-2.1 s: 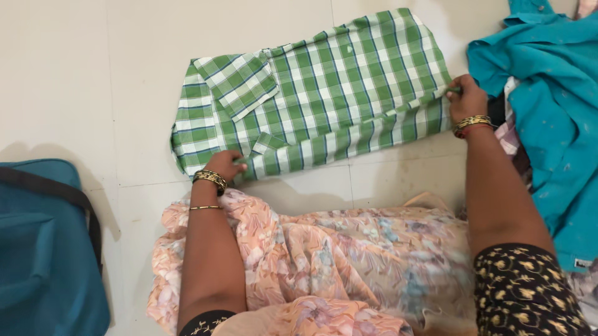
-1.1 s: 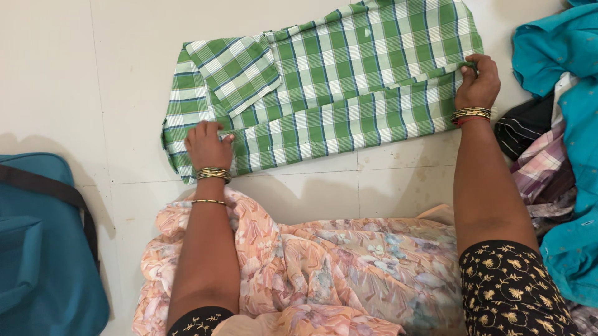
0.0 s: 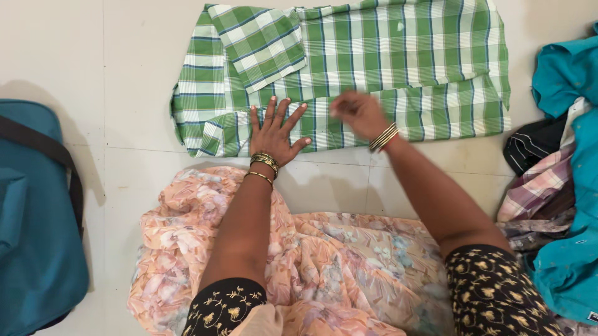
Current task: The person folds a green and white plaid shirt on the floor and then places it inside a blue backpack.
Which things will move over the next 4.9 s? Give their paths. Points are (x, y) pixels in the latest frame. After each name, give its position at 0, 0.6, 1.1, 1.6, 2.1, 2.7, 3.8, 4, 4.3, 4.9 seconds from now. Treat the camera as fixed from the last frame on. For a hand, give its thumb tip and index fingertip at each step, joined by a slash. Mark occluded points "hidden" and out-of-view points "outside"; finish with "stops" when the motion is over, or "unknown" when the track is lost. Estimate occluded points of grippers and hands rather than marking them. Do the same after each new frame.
green and white plaid shirt: (342, 77) (332, 77) (332, 78) (332, 79) (333, 78) (333, 78) (345, 83) (347, 84) (355, 86) (346, 110)
right hand: (342, 112)/(341, 107) (328, 132)/(330, 126) (324, 139)/(321, 133) (329, 138)/(324, 134) (336, 139)/(330, 137) (330, 139)/(336, 141) (429, 110)/(450, 79) (441, 103)/(467, 77) (444, 105)/(472, 77) (437, 145)/(465, 116)

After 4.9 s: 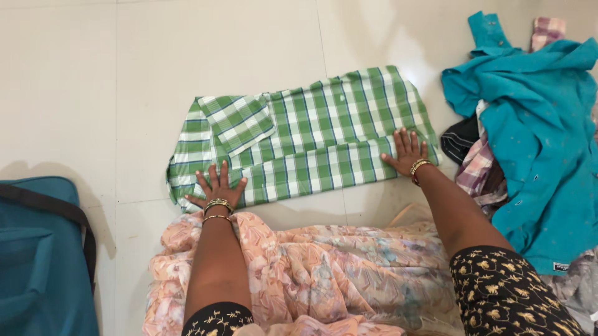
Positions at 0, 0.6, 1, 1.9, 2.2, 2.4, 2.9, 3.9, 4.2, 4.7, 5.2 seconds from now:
green and white plaid shirt: (304, 140) (298, 144) (297, 138) (291, 144) (299, 144) (299, 146) (300, 145) (303, 144) (305, 146) (304, 147) (310, 144)
left hand: (247, 179)/(224, 161) (245, 188)/(222, 162) (153, 148)/(150, 146) (194, 136)/(200, 134) (219, 143)/(210, 148) (253, 133)/(241, 117) (263, 138)/(246, 122) stops
right hand: (383, 156)/(397, 132) (386, 165)/(399, 135) (420, 111)/(417, 103) (396, 109)/(391, 109) (449, 121)/(446, 117) (380, 113)/(374, 96) (370, 129)/(368, 128) (398, 120)/(405, 118) (403, 123)/(410, 117) (414, 121)/(430, 115) (309, 138)/(317, 115)

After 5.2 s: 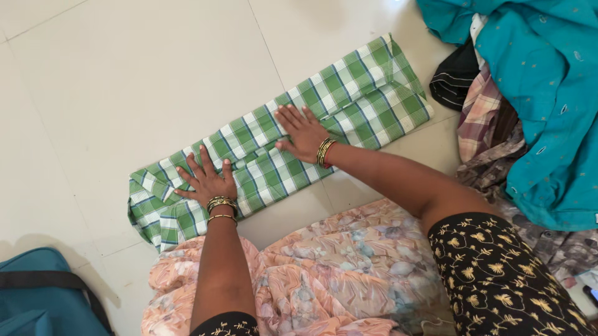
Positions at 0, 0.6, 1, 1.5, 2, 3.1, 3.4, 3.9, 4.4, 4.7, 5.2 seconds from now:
green and white plaid shirt: (283, 144) (272, 154) (264, 155) (257, 157) (258, 158) (267, 143) (269, 142) (269, 143) (268, 144) (269, 145) (277, 146)
left hand: (226, 160)/(202, 147) (228, 161)/(201, 147) (225, 160)/(199, 146) (189, 151)/(172, 147) (233, 149)/(207, 134) (205, 158)/(167, 148) (206, 155)/(167, 147) (205, 157)/(167, 148) (205, 158)/(169, 148) (205, 159)/(170, 149) (210, 173)/(177, 164)
right hand: (278, 138)/(280, 105) (315, 93)/(333, 56) (261, 158)/(257, 126) (260, 155)/(260, 121) (260, 155)/(260, 121) (345, 79)/(362, 43) (354, 68)/(376, 35) (358, 68)/(380, 34) (300, 101)/(311, 65) (278, 155)/(275, 118) (338, 122)/(345, 87)

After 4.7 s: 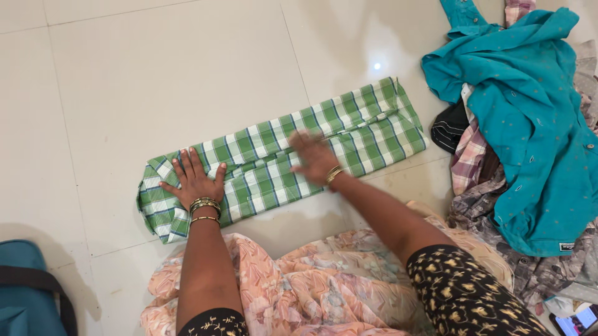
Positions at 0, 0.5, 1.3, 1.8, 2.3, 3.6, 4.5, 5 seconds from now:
green and white plaid shirt: (284, 159) (289, 162) stops
left hand: (223, 163)/(190, 149) (222, 178)/(191, 166) (295, 241)/(291, 236) (300, 238)/(294, 232) (310, 236)/(308, 231) (267, 205)/(232, 185) (274, 205)/(230, 185) (275, 205)/(230, 185)
right hand: (291, 169)/(293, 136) (346, 148)/(354, 120) (336, 206)/(327, 177) (338, 214)/(319, 186) (342, 221)/(319, 193) (359, 194)/(341, 168) (405, 136)/(415, 119) (406, 128)/(412, 123)

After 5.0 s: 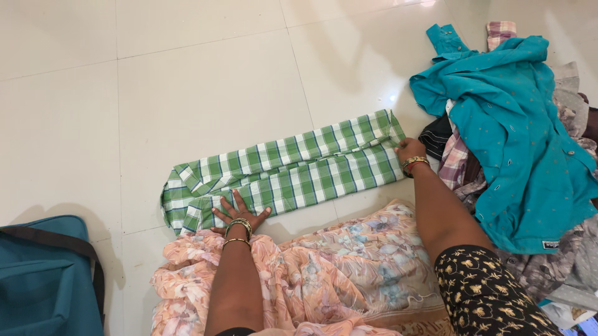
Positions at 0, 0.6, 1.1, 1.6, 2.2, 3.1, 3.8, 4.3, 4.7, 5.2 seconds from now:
left hand: (271, 211)/(234, 191) (271, 211)/(235, 192) (273, 208)/(236, 189) (263, 178)/(242, 177) (276, 180)/(262, 166) (275, 181)/(260, 166) (211, 182)/(195, 174) (274, 148)/(260, 137) (300, 161)/(288, 145) (298, 162)/(286, 147)
right hand: (394, 149)/(400, 145) (338, 161)/(349, 133) (355, 168)/(357, 146) (357, 162)/(363, 142) (364, 168)/(369, 145) (311, 172)/(310, 150) (313, 168)/(313, 146) (312, 168)/(311, 145) (312, 168)/(311, 145) (343, 147)/(351, 127)

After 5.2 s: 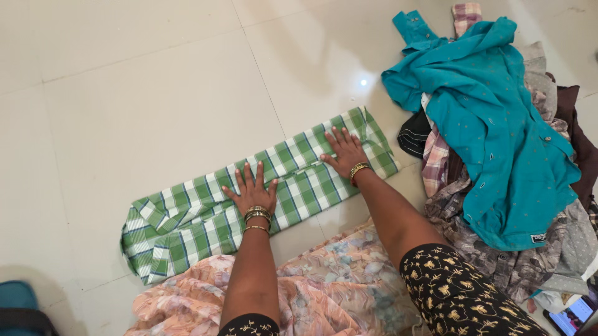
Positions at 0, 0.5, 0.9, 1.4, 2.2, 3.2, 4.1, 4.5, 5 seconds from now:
green and white plaid shirt: (264, 192) (259, 198) (257, 199) (256, 198) (259, 201) (295, 208) stops
left hand: (276, 180)/(260, 163) (271, 184)/(254, 167) (269, 183)/(252, 167) (268, 185)/(252, 169) (257, 196)/(242, 178) (263, 231)/(250, 212) (276, 226)/(259, 211) (274, 228)/(251, 210) (266, 224)/(243, 208)
right hand: (322, 156)/(327, 132) (321, 160)/(324, 135) (324, 144)/(337, 118) (314, 148)/(325, 124) (275, 193)/(272, 168) (391, 201)/(385, 181) (363, 205)/(354, 177) (362, 189)/(361, 172) (573, 241)/outside

